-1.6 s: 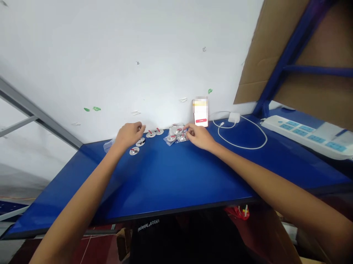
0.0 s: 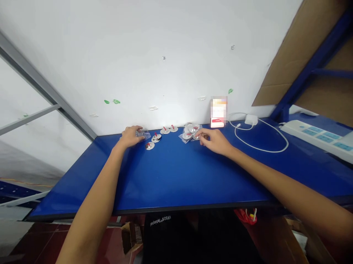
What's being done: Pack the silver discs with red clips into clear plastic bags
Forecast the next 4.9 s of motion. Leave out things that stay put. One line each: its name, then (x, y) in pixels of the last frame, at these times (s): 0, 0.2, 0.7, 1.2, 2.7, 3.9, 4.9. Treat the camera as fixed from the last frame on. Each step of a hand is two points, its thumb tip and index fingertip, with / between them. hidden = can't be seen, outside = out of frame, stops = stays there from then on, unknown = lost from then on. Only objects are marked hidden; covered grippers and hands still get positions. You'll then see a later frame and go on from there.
clear plastic bag: (141, 136) (141, 137) (155, 128) (184, 146) (193, 143) (188, 150) (189, 155)
silver disc with red clip: (149, 146) (149, 146) (149, 146) (149, 146) (149, 146) (182, 131) (186, 148)
left hand: (144, 137)/(143, 130) (141, 130)/(141, 130) (155, 121)/(153, 123) (185, 138)/(181, 139) (153, 141)/(151, 140) (184, 134)/(177, 127) (186, 146)/(186, 140)
right hand: (201, 138)/(196, 139) (201, 137)/(196, 139) (199, 137)/(195, 138) (190, 140)/(188, 138) (199, 139)/(198, 141) (192, 147)/(187, 150) (191, 149)/(186, 151)

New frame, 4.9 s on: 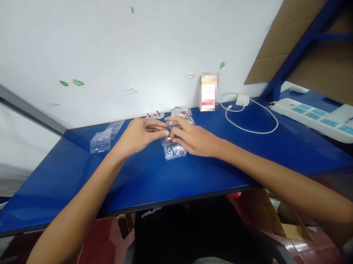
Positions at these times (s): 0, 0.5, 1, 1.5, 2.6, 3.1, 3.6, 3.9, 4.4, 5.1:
clear plastic bag: (174, 145) (168, 130) (171, 131) (173, 134) (173, 136) (177, 129) (175, 132) (173, 134) (177, 130) (179, 131)
silver disc with red clip: (170, 137) (170, 135) (172, 135) (178, 138) (183, 137) (185, 130) (185, 133) (185, 133) (185, 133) hidden
silver disc with red clip: hidden hidden hidden hidden (139, 126) (163, 129) (169, 132) (174, 134) (178, 131) (184, 132)
left hand: (170, 134)/(171, 128) (168, 122)/(168, 118) (167, 125)/(167, 121) (164, 128)/(162, 124) (141, 118)/(137, 119) (163, 125)/(159, 122) (167, 128)/(162, 127) (172, 132)/(166, 131) (173, 131)/(167, 128) (167, 122)/(172, 127)
right hand: (176, 138)/(171, 140) (178, 131)/(171, 131) (176, 146)/(170, 113) (173, 149)/(168, 139) (179, 145)/(179, 136) (181, 137)/(181, 129) (181, 138)/(176, 125) (181, 140)/(173, 125) (179, 139)/(173, 125) (177, 138)/(174, 129)

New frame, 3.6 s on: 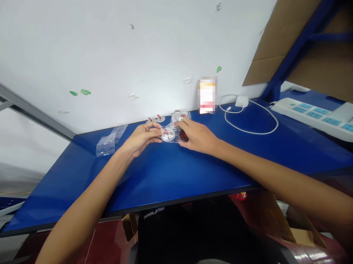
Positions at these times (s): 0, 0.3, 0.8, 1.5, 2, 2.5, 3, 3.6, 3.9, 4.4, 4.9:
clear plastic bag: (174, 135) (173, 137) (176, 134) (178, 134) (180, 144) (175, 136) (176, 140) (177, 139) (178, 139) (176, 137) (177, 136)
silver disc with red clip: (168, 135) (173, 137) (177, 134) (182, 135) (181, 146) (175, 136) (176, 143) (177, 141) (179, 141) (176, 139) (178, 137)
left hand: (166, 132)/(162, 130) (171, 135)/(166, 134) (172, 135)/(166, 132) (165, 126)/(170, 131) (178, 145)/(182, 131) (169, 128)/(172, 127) (171, 130)/(172, 126) (172, 133)/(171, 130) (177, 137)/(175, 131) (174, 132)/(174, 132) (171, 134)/(177, 130)
right hand: (180, 141)/(175, 129) (180, 143)/(172, 129) (179, 142)/(173, 128) (176, 141)/(173, 132) (186, 152)/(167, 147) (172, 135)/(173, 140) (175, 131)/(174, 130) (176, 134)/(179, 130) (176, 134)/(179, 128) (176, 134)/(176, 128) (180, 131)/(177, 131)

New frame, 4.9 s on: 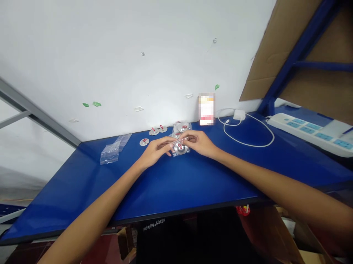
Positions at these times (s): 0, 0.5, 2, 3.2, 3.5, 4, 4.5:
clear plastic bag: (179, 146) (178, 148) (183, 130) (183, 130) (183, 130) (183, 130) hidden
silver disc with red clip: (180, 147) (178, 150) (182, 129) (182, 129) (182, 129) (182, 129) hidden
clear plastic bag: (110, 153) (110, 153) (110, 153) (110, 153) (112, 155) (123, 137) (169, 149)
left hand: (174, 144)/(179, 141) (176, 144)/(177, 144) (175, 124)/(178, 121) (149, 140)/(149, 140) (127, 143)/(118, 139) (135, 129)/(134, 125) (172, 135)/(174, 141)
right hand: (182, 142)/(179, 141) (183, 143)/(177, 141) (200, 119)/(201, 116) (186, 141)/(183, 141) (186, 139)/(182, 141) (185, 141)/(180, 141) (178, 144)/(175, 131)

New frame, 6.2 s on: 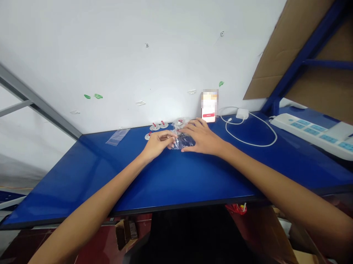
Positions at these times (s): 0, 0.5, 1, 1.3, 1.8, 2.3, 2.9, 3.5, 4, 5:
left hand: (177, 139)/(177, 139) (181, 141)/(179, 140) (182, 143)/(181, 142) (181, 144)/(177, 145) (180, 147)/(183, 143) (185, 149)/(181, 146) (182, 144)/(181, 142) (181, 141)/(182, 143) (169, 131)/(174, 133) (152, 128)/(148, 128)

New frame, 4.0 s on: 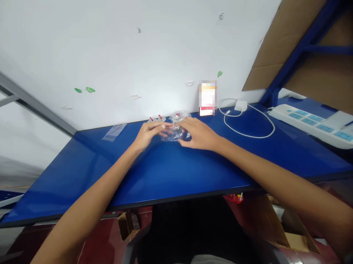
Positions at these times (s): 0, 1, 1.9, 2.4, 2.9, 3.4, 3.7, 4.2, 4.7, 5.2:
silver disc with red clip: (144, 129) (143, 126) (165, 128) (172, 128) (178, 130) (180, 128) (182, 127) (182, 131) (187, 126) (185, 128)
clear plastic bag: (175, 133) (174, 133) (179, 129) (177, 129) (179, 130) (181, 128) (181, 127) (175, 128) (182, 121) (179, 124)
clear plastic bag: (114, 133) (114, 133) (114, 133) (114, 133) (114, 133) (114, 133) (114, 133) (114, 133) (113, 132) (130, 121)
left hand: (166, 125)/(171, 127) (149, 122)/(144, 123) (165, 126)/(160, 126) (170, 126)/(164, 129) (173, 131)/(178, 127) (177, 129)/(180, 123) (174, 127)/(179, 122) (119, 112)/(123, 111) (122, 128)/(113, 127) (138, 122)/(133, 117)
right hand: (181, 140)/(173, 129) (181, 142)/(175, 128) (181, 137)/(177, 125) (180, 138)/(177, 127) (179, 137)/(176, 128) (178, 136)/(177, 126) (178, 135)/(176, 123) (177, 140)/(174, 128) (177, 131)/(180, 122) (176, 135)/(176, 125)

